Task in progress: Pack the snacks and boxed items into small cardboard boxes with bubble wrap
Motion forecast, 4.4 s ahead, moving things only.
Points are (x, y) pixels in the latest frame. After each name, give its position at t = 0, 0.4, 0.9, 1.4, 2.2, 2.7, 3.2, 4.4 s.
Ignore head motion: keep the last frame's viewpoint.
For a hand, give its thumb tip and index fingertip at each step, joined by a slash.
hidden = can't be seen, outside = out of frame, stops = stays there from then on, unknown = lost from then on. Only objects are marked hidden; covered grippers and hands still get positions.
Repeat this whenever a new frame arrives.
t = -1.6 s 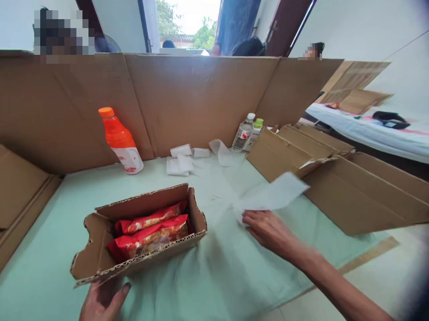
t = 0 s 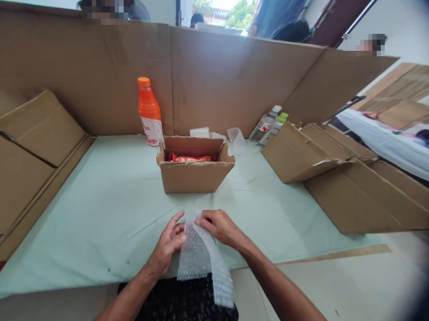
small cardboard box with red snack packets: (194, 167) (194, 167) (194, 167) (194, 167) (194, 167) (194, 167) (194, 167) (195, 154)
long bubble wrap strip: (202, 257) (194, 246) (194, 250) (194, 250) (194, 223) (185, 229) (182, 231) (232, 192)
left hand: (187, 234)/(185, 216) (181, 244)/(178, 233) (166, 231)/(163, 222) (164, 189)/(160, 174) (184, 235)/(180, 213) (178, 246)/(182, 234) (173, 242)/(175, 228) (174, 161)/(182, 164)
right hand: (196, 220)/(205, 230) (228, 193)/(213, 200) (216, 199)/(216, 188) (215, 182)/(213, 174) (208, 262)/(204, 245) (202, 251)/(197, 239) (194, 249)/(188, 239) (238, 198)/(236, 189)

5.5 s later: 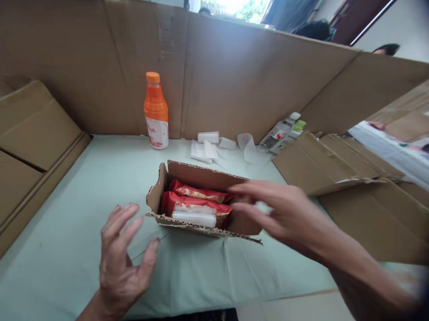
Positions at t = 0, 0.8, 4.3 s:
small cardboard box with red snack packets: (201, 203) (214, 216) hidden
small cardboard box with white boxed item: (15, 183) hidden (133, 249)
long bubble wrap strip: (194, 217) (214, 227) hidden
left hand: (156, 235)/(149, 215) (182, 232)/(176, 217) outside
right hand: (236, 213)/(231, 209) (249, 253)/(249, 229) (177, 270)/(170, 233)

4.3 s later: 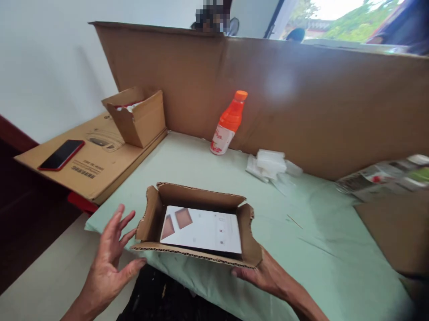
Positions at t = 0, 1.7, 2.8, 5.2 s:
small cardboard box with white boxed item: (198, 227) (229, 224) (247, 185) (247, 185)
clear bubble wrap sheet: hidden (277, 177) (311, 250) (247, 258)
folded bubble wrap piece: (271, 157) (271, 157) (271, 157) (364, 208)
left hand: (141, 253)/(122, 215) (196, 230)/(191, 213) (217, 232)/(203, 213) (222, 230)/(213, 224)
right hand: (228, 264)/(222, 230) (286, 269)/(274, 244) (306, 274)/(292, 262) (357, 214)/(350, 218)

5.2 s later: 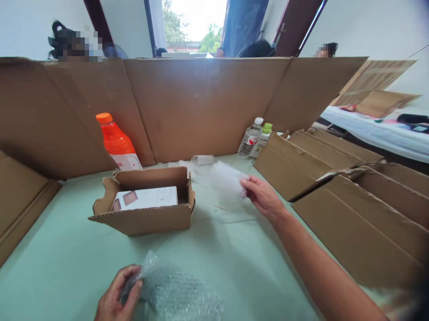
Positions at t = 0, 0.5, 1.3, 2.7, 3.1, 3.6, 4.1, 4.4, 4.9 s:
clear bubble wrap sheet: (178, 290) (205, 292) (194, 309) (164, 304) outside outside outside outside outside
folded bubble wrap piece: (229, 178) (194, 264) hidden hidden hidden hidden hidden hidden hidden
left hand: (140, 278)/(138, 271) (172, 273)/(171, 254) outside (141, 282)/(149, 261) (148, 255)/(157, 244) outside outside outside outside
right hand: (236, 180)/(238, 184) (214, 265)/(206, 255) (212, 252)/(210, 237) (180, 297)/(174, 281) outside (157, 290)/(148, 276) outside outside outside

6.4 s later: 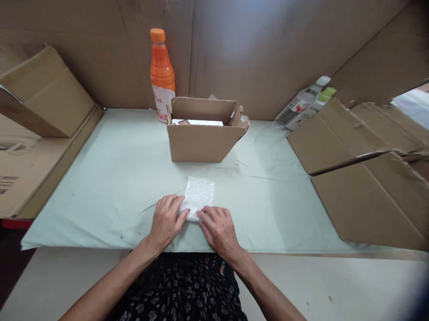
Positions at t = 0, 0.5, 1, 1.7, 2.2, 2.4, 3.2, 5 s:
small cardboard box with white boxed item: (204, 131) (204, 131) (204, 131) (207, 131) (208, 129) (204, 130) (208, 136) (333, 143)
clear bubble wrap sheet: (198, 199) (195, 225) (198, 214) (237, 115) (237, 123) hidden hidden hidden
left hand: (185, 209)/(185, 200) (188, 221)/(186, 207) (195, 218)/(192, 196) (181, 133)/(187, 112) (181, 135)/(191, 120) (183, 136)/(191, 120) (186, 149)/(180, 142) (295, 158)/(288, 145)
right hand: (201, 219)/(196, 211) (204, 218)/(202, 207) (202, 208)/(202, 209) (249, 110)/(248, 109) (236, 120)/(235, 113) (230, 127)/(226, 124) (232, 154)/(232, 150) (349, 179)/(354, 166)

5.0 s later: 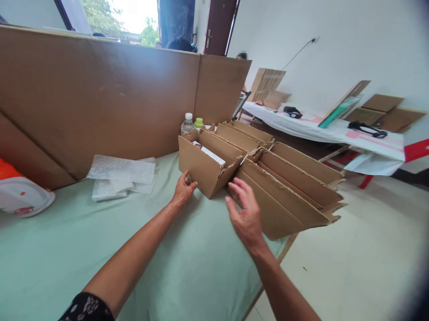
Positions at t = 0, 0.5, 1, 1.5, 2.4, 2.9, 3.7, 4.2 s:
small cardboard box with white boxed item: (209, 163) (208, 161) (185, 166) stops
small cardboard box with white and blue snack bags: hidden hidden hidden hidden outside (52, 314) (50, 311) (45, 271)
clear bubble wrap sheet: (123, 169) (123, 169) (123, 169) (123, 169) (123, 169) (123, 169) (156, 223) (151, 244)
left hand: (198, 182)/(191, 170) (199, 176)/(191, 161) (124, 289)/(131, 265) outside unknown
right hand: (228, 194)/(226, 181) (229, 149)/(232, 154) unknown

